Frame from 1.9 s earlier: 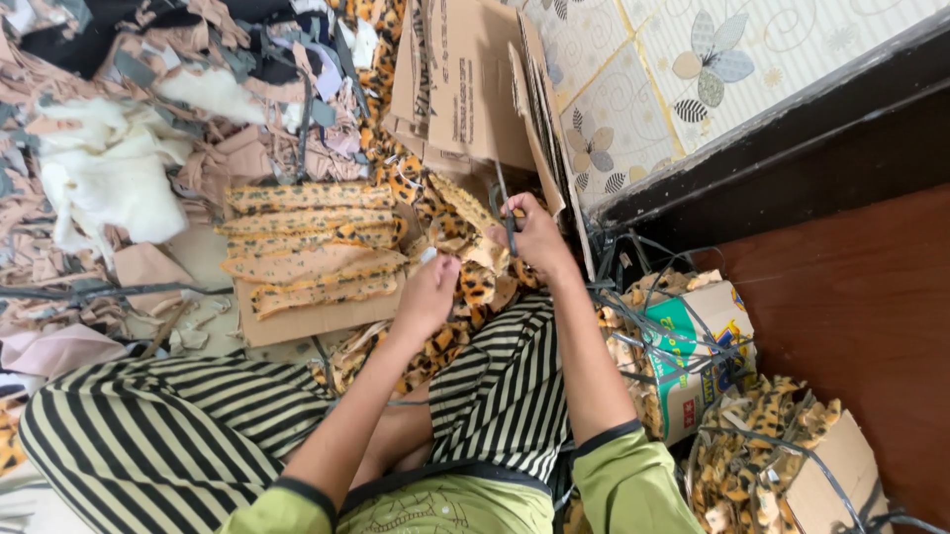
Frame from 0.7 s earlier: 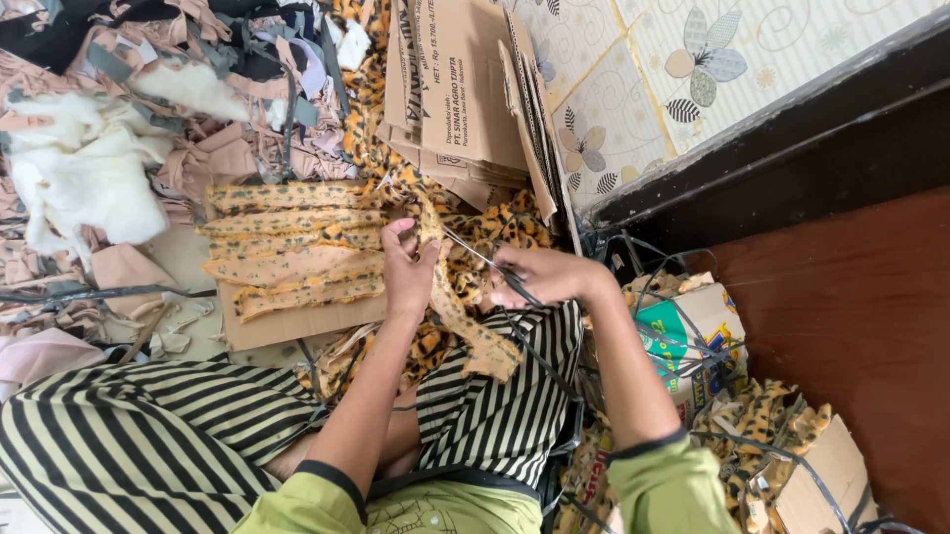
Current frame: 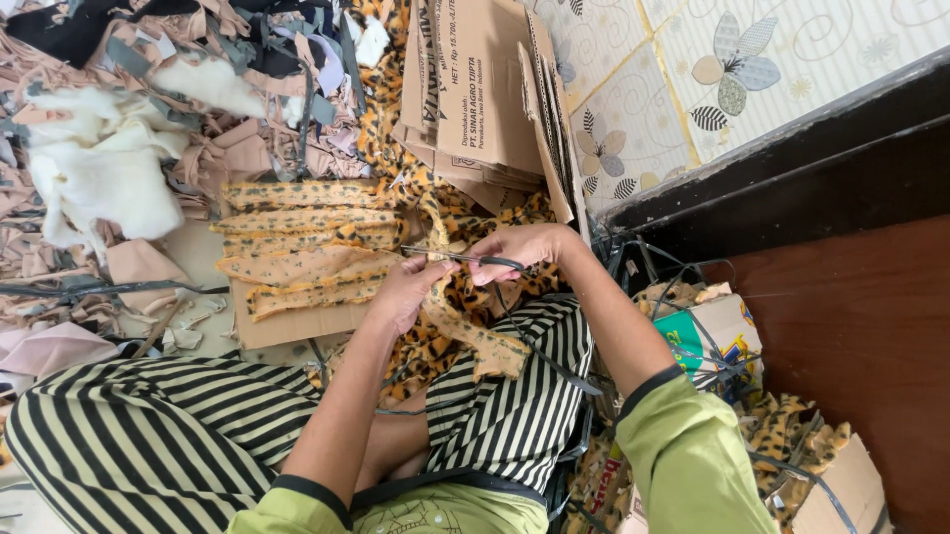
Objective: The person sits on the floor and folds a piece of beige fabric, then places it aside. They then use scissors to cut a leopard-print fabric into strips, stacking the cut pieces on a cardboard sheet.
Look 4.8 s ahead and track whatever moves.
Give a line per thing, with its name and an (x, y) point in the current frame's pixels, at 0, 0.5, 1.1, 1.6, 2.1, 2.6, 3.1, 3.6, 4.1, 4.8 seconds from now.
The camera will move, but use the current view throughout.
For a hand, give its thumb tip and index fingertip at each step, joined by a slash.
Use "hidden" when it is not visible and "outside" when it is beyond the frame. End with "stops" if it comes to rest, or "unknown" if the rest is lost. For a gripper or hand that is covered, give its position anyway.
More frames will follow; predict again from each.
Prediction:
black-handled scissors: (469, 258) (475, 262) (485, 260) (487, 258) (489, 265) (496, 267) (496, 263) (497, 258) (532, 211) (472, 275)
leopard-print fabric strip: (451, 319) (451, 322) (456, 323) (454, 320) (455, 323) (457, 323) (460, 319) (461, 316) (477, 300) (382, 312)
left hand: (453, 263)/(449, 260) (460, 270)/(455, 274) (469, 264)/(466, 273) (452, 257)/(457, 254) (460, 263)/(465, 266) (465, 261)/(462, 255) (462, 257)/(468, 271) (453, 262)/(455, 265) (470, 265)/(476, 241) (320, 341)/(328, 329)
right hand: (468, 287)/(479, 281) (467, 294)/(477, 286) (487, 292)/(499, 282) (486, 284)/(497, 277) (484, 296)/(489, 287) (486, 295)/(493, 289) (480, 288)/(487, 281) (481, 286)/(490, 277) (507, 256)/(511, 224) (445, 291)/(456, 263)

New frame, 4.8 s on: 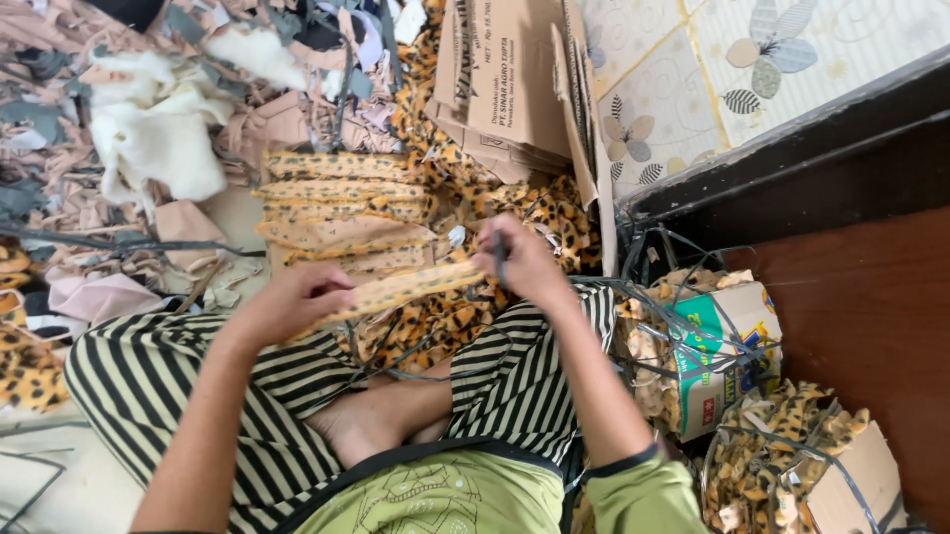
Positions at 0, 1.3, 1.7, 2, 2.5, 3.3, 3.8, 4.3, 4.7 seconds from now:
black-handled scissors: (499, 252) (425, 246) (442, 233) (465, 231) (422, 245) (436, 234) (438, 246) (482, 243) (444, 251)
leopard-print fabric strip: (408, 286) (362, 280) (353, 276) (357, 273) (348, 273) (358, 272) (313, 293) stops
left hand: (351, 308)/(358, 298) (291, 262)/(292, 255) (245, 259)/(236, 247) (273, 263)/(249, 262) (293, 272)/(249, 261) (288, 274)/(271, 247) (453, 257)/(457, 260) (478, 244)/(473, 251) (424, 267)/(427, 267)
right hand: (472, 266)/(483, 240) (421, 278)/(432, 251) (425, 267)/(443, 239) (442, 263)/(458, 239) (426, 271)/(433, 255) (433, 268)/(439, 244) (438, 297)/(446, 271) (479, 270)/(494, 257) (400, 257)/(383, 233)

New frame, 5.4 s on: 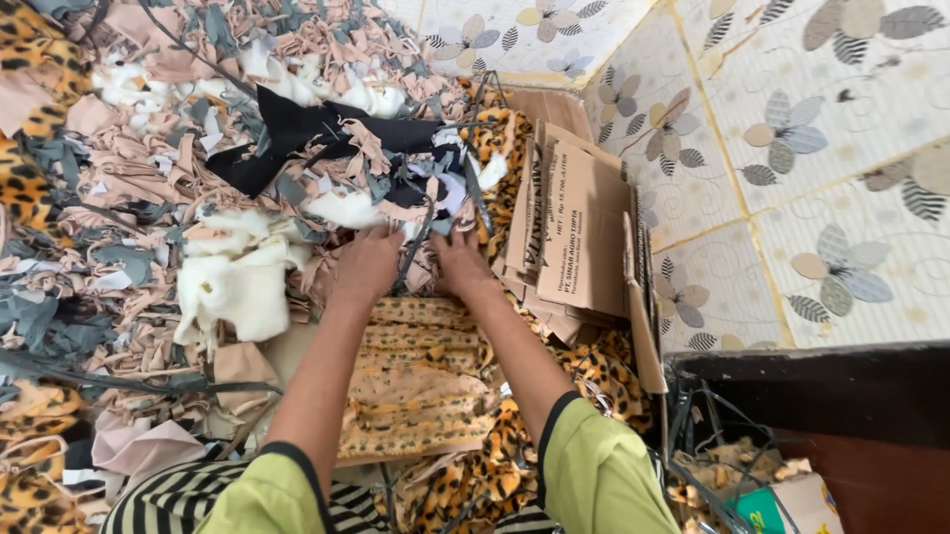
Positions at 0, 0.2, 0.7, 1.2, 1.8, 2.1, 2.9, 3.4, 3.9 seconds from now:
bunch of pink, beige and grey fabric scraps: (425, 255) (421, 249) (435, 232) (473, 170) (418, 323) (389, 347) (401, 335) (395, 358) (395, 358)
dark grey plastic strap: (420, 230) (420, 230) (424, 223) (436, 146) (314, 194) stops
left hand: (395, 253)/(401, 237) (388, 236)/(396, 209) (400, 226)/(397, 217) (402, 203)/(401, 233) (408, 227)/(416, 230) (381, 304)/(377, 306) (411, 372)/(387, 332) (345, 287)/(340, 276) (308, 273)/(303, 257)
right hand: (433, 285)/(431, 237) (426, 281)/(433, 231) (452, 251)/(443, 216) (490, 191)/(484, 153) (440, 351)/(420, 302) (415, 376)/(394, 331) (434, 274)/(420, 259) (386, 253)/(370, 235) (380, 269)/(380, 255)

